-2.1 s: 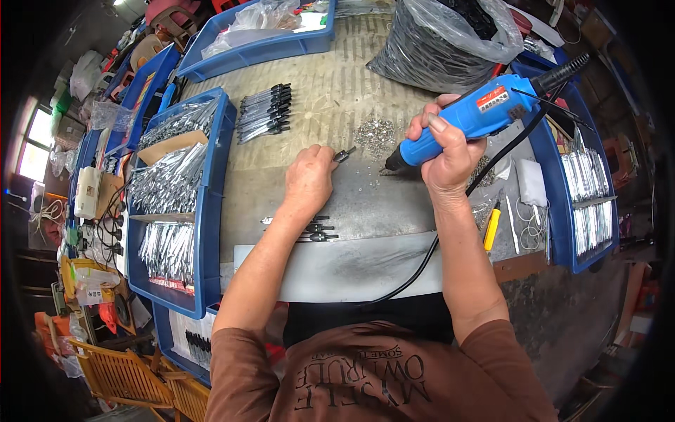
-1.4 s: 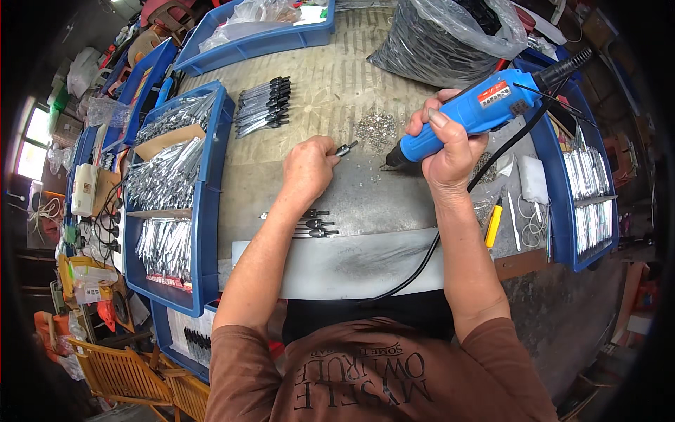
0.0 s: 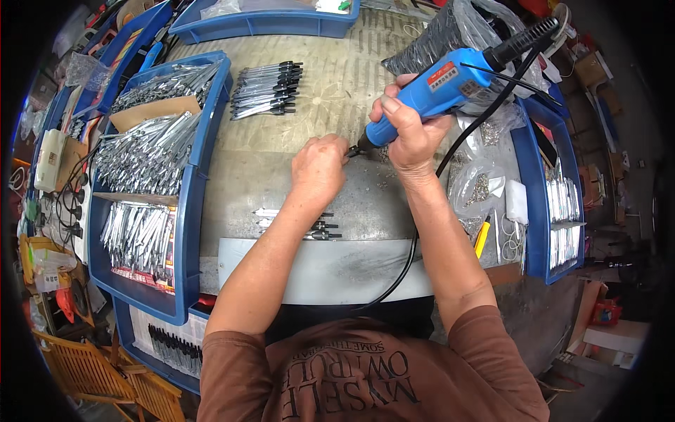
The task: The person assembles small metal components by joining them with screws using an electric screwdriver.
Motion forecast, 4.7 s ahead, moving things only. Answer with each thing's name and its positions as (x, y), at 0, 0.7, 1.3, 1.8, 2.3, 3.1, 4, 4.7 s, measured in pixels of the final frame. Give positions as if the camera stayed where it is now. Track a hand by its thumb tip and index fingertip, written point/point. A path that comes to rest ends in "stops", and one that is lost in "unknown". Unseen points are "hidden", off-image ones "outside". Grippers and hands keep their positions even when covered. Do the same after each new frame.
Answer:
blue electric screwdriver: (432, 92) (409, 74) (464, 110) (450, 104) (432, 95) (378, 64) (430, 96) (455, 121)
right hand: (391, 100)/(398, 79) (360, 101)/(369, 76) (419, 116)/(427, 90) (406, 112)/(414, 88) (391, 105)/(399, 84) (343, 95)/(351, 78) (383, 111)/(395, 87) (417, 116)/(424, 101)

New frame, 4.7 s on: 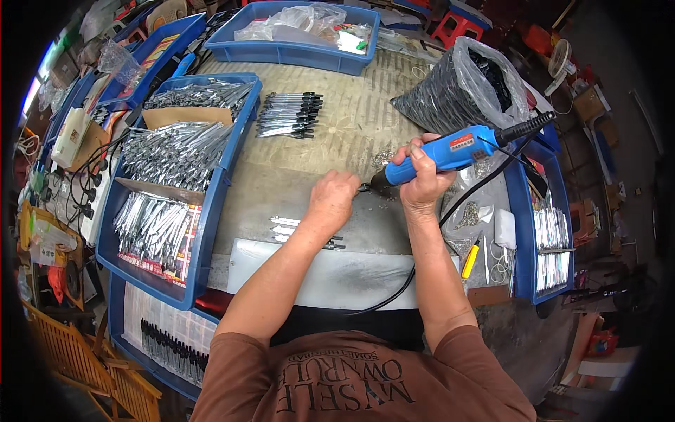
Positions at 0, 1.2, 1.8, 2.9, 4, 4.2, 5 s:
blue electric screwdriver: (448, 153) (467, 154) (469, 150) stops
metal component with black tip: (362, 188) (349, 175) (351, 180) (353, 185) (355, 196) (362, 206) (357, 200)
left hand: (354, 191)/(353, 188) (345, 179)/(348, 168) (349, 183)/(348, 177) (348, 189)/(349, 180) (345, 198)/(349, 189) (352, 208)/(355, 201) (347, 203)/(349, 199)
right hand: (417, 148)/(424, 136) (438, 149)/(443, 134) (440, 146)/(445, 133) (440, 145)/(446, 132) (444, 144)/(447, 132) stops

